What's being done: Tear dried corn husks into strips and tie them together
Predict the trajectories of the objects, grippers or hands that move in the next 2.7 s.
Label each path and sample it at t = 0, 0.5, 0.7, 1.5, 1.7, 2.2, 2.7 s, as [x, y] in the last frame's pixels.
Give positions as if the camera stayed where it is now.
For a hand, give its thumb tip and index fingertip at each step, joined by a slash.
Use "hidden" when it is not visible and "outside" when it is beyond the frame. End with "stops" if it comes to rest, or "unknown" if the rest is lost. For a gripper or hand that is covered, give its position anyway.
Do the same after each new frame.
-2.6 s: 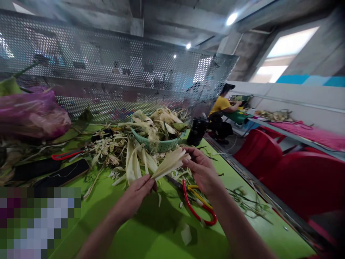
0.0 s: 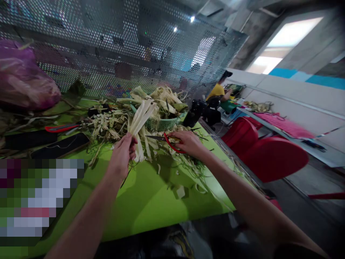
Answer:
pale dried corn husk: [140, 120] [142, 120] [142, 118] [155, 123] [141, 112] [140, 110] [135, 109]
thin corn husk strip: hidden hidden hidden [169, 181] [169, 181] [169, 181] [160, 181]
left hand: [134, 133]/[136, 143] [137, 136]/[139, 142] [138, 136]/[139, 141] [148, 140]/[148, 145] [137, 134]/[138, 139] [136, 134]/[137, 139] [132, 132]/[133, 137]
right hand: [178, 144]/[168, 135] [168, 163]/[166, 164] [169, 159]/[169, 161] [165, 149]/[163, 148] [178, 154]/[177, 155] [193, 167]/[187, 161] [173, 168]/[167, 169]

